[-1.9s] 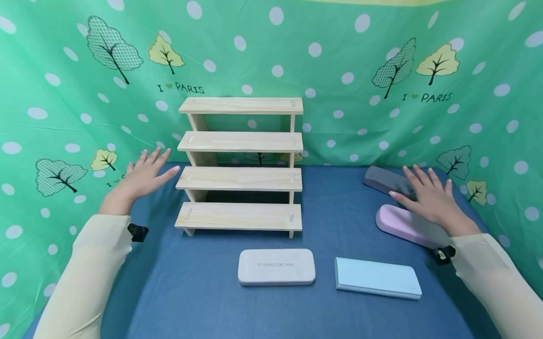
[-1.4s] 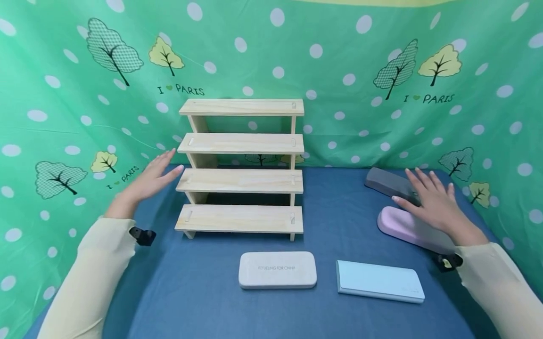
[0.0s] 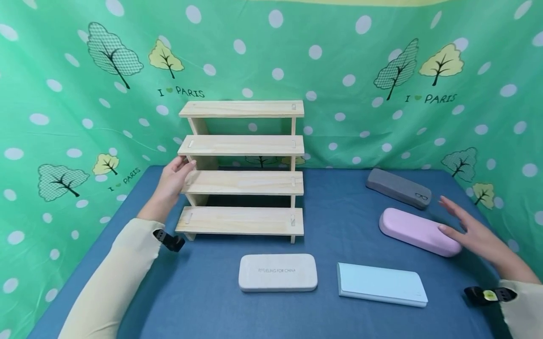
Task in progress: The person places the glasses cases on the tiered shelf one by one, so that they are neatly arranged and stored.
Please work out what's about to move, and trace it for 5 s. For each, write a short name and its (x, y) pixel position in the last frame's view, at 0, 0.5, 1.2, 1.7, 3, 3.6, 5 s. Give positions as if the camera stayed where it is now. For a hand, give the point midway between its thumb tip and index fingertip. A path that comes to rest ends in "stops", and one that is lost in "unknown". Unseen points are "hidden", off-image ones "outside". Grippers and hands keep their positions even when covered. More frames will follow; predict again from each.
wooden tiered shelf: (242, 168) (242, 168) (254, 168) (270, 168) (299, 169) stops
pink glasses case: (419, 233) (419, 233) (420, 232) (420, 231) (434, 228) (419, 203) (361, 145)
left hand: (186, 154) (190, 158) (199, 160) (214, 160) (242, 160) (245, 164) (244, 166)
right hand: (440, 209) (440, 223) (436, 235) (435, 236) (447, 230) (435, 207) (376, 144)

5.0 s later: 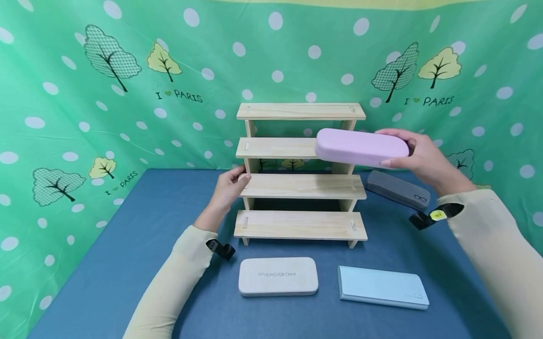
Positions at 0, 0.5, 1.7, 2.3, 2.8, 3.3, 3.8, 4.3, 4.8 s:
pink glasses case: (362, 148) (341, 134) (312, 103) (306, 102) stops
right hand: (376, 147) (356, 129) (326, 98) (318, 94) (319, 95) (336, 93) (370, 123) (392, 161) (405, 177)

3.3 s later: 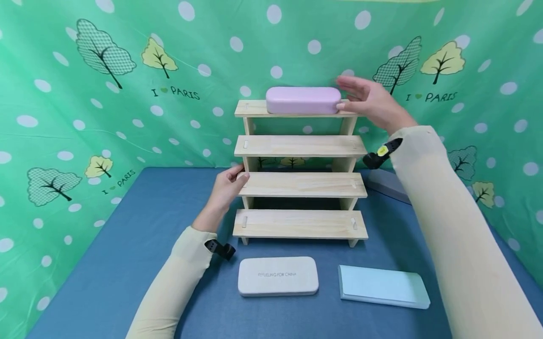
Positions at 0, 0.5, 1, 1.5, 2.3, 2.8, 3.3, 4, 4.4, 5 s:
gray glasses case: (390, 186) (390, 186) (390, 186) (390, 186) (390, 186) (390, 186) (396, 188) (402, 185) (411, 179) (419, 161)
right hand: (336, 89) (371, 120) (394, 159) (407, 175) (418, 181) (415, 186) (414, 190) (417, 190) (423, 184) (437, 166)

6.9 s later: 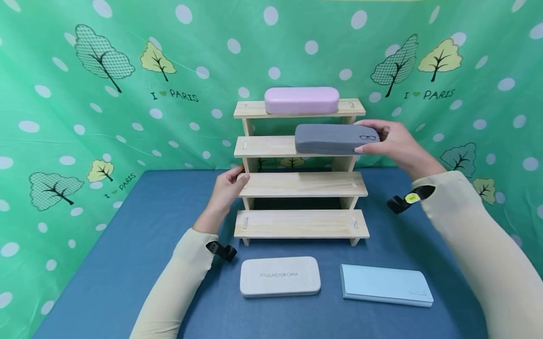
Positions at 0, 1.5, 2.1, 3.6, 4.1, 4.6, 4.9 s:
gray glasses case: (337, 139) (305, 139) stops
right hand: (352, 136) (319, 132) (333, 133) (374, 221) (378, 254) (391, 271) (394, 276)

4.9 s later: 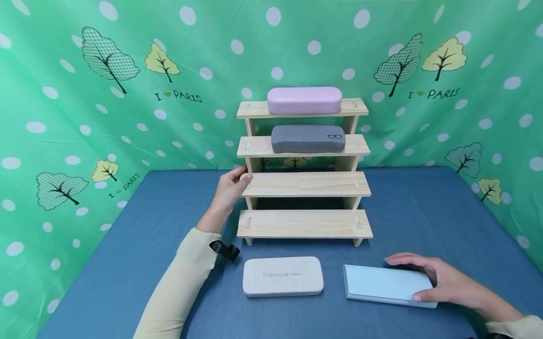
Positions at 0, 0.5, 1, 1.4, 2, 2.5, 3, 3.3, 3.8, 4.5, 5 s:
light blue glasses case: (389, 285) (389, 285) (389, 286) (389, 285) (386, 264) (366, 230) (337, 201) (326, 191) (313, 183) (307, 181) (306, 181)
right hand: (398, 277) (398, 285) (396, 287) (394, 285) (395, 264) (372, 230) (346, 201) (333, 189) (321, 182) (313, 180) (312, 181)

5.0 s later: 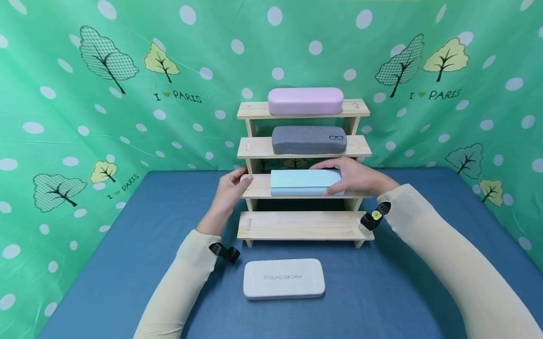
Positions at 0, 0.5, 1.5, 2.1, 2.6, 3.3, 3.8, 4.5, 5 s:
right hand: (313, 182) (315, 181) (341, 187) (328, 228) (316, 260) (302, 273) (302, 272) (301, 278) (301, 280)

